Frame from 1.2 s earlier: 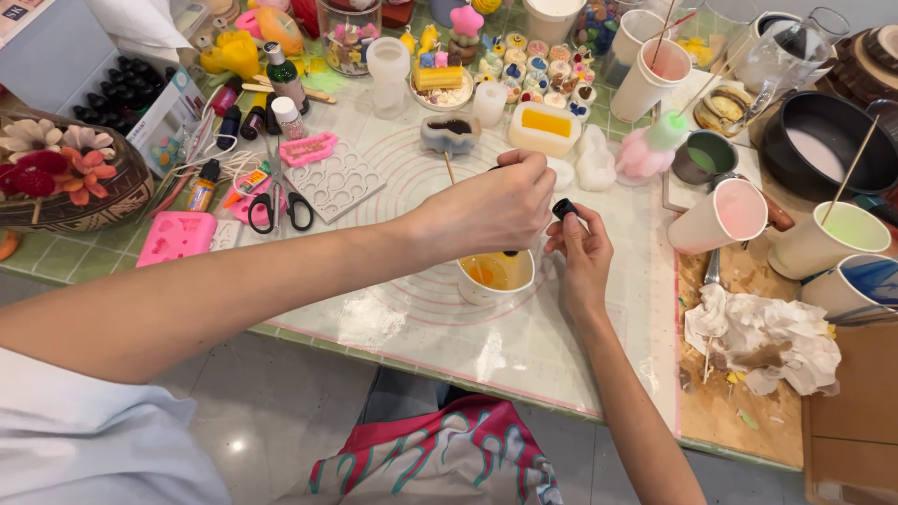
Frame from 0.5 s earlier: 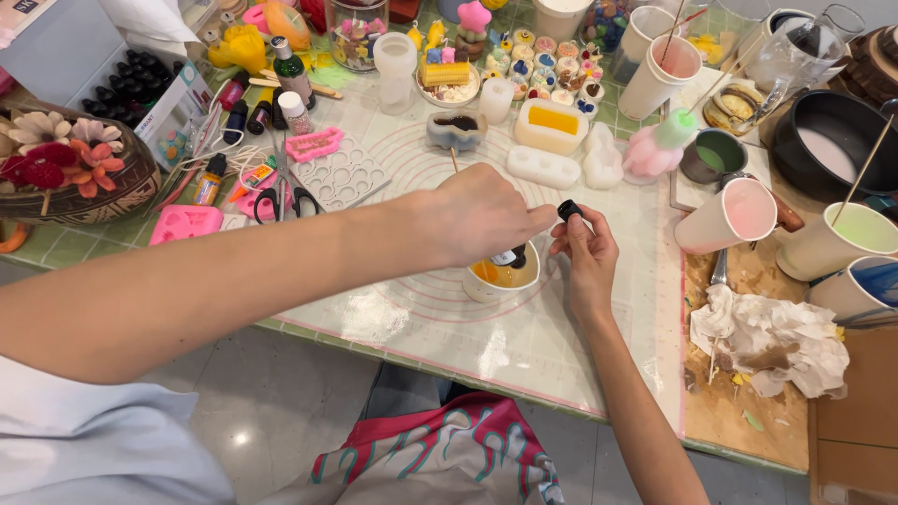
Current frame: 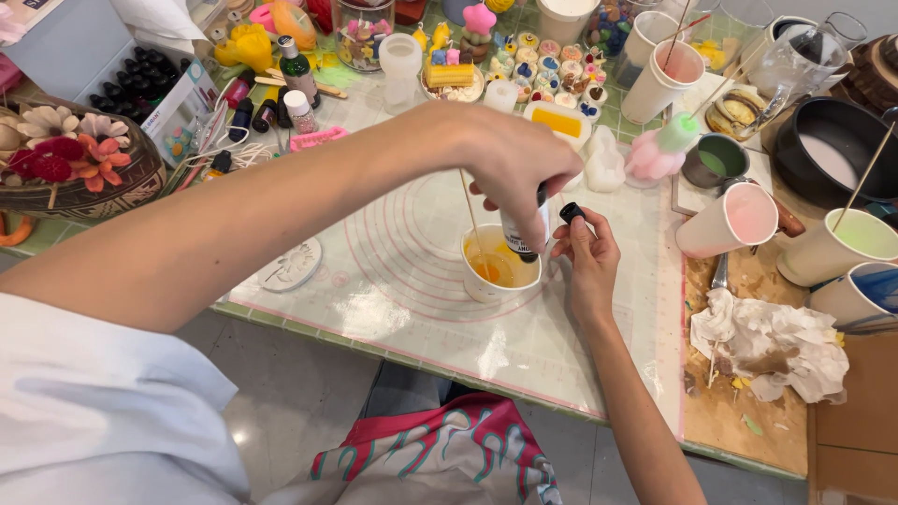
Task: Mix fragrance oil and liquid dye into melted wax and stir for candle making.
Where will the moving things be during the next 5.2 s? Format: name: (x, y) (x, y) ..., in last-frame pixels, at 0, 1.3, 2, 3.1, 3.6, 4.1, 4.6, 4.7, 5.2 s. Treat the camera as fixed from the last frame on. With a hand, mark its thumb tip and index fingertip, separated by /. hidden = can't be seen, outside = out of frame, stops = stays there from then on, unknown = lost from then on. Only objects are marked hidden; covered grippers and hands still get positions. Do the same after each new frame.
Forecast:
dark fragrance oil bottle with white label: (526, 224) (563, 218) (564, 211) (562, 208) (560, 210) (560, 218) stops
left hand: (531, 253)/(526, 192) (578, 241)/(553, 215) (575, 239)/(555, 210) (574, 238)/(554, 211) (572, 240)/(553, 214) (570, 245)/(553, 217) stops
right hand: (579, 220)/(568, 214) (567, 231)/(568, 214) stops

